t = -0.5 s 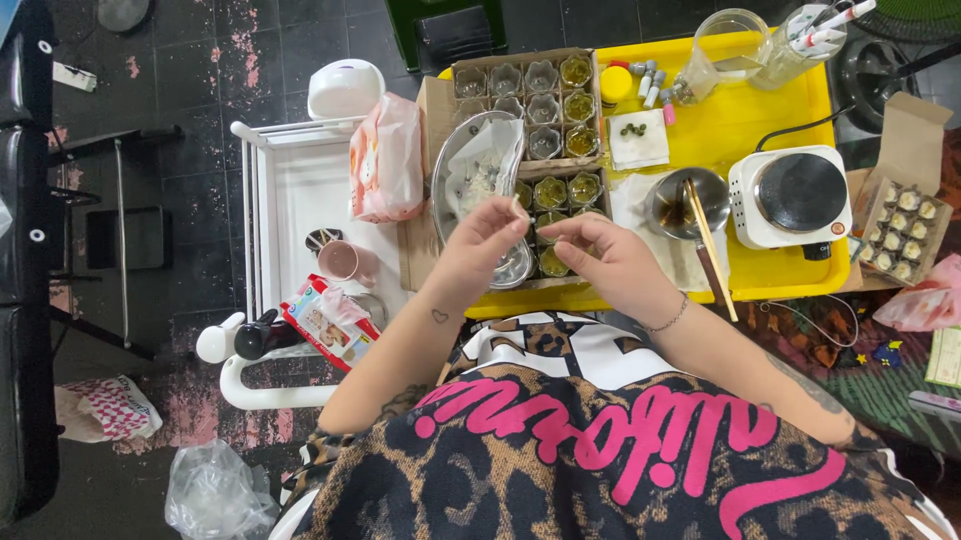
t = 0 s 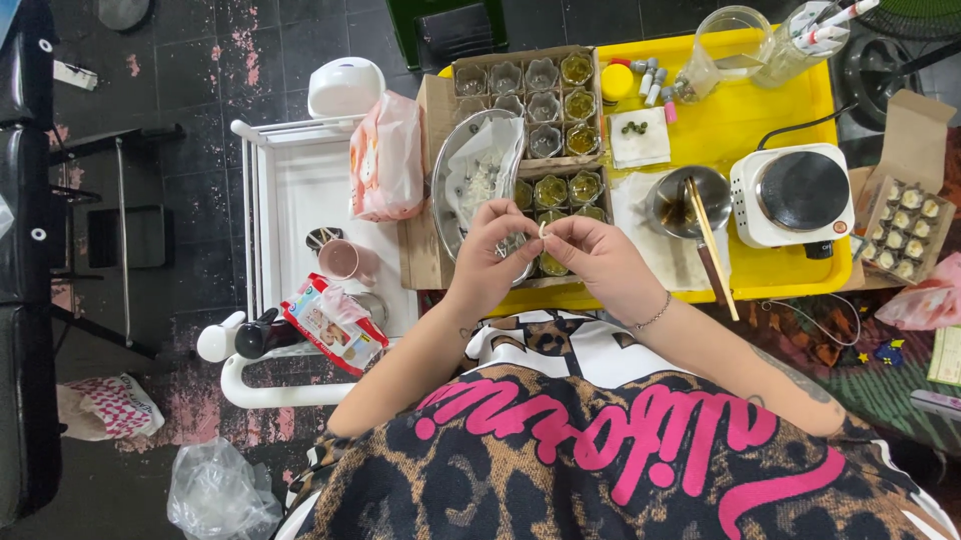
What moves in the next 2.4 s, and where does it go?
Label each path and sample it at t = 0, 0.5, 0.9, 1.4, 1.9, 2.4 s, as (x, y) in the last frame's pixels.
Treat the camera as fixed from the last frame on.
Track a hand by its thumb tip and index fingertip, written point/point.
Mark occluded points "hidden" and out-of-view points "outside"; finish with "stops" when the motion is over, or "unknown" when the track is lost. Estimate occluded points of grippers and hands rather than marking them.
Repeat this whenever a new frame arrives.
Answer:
left hand: (541, 249)/(535, 234) (522, 248)/(519, 233) (518, 248)/(513, 238) (524, 249)/(518, 239) (537, 256)/(530, 246) (541, 254)/(535, 245)
right hand: (552, 242)/(543, 239) (534, 249)/(537, 243) (529, 253)/(537, 242) (530, 260)/(537, 237) (543, 252)/(541, 246) (551, 257)/(553, 257)

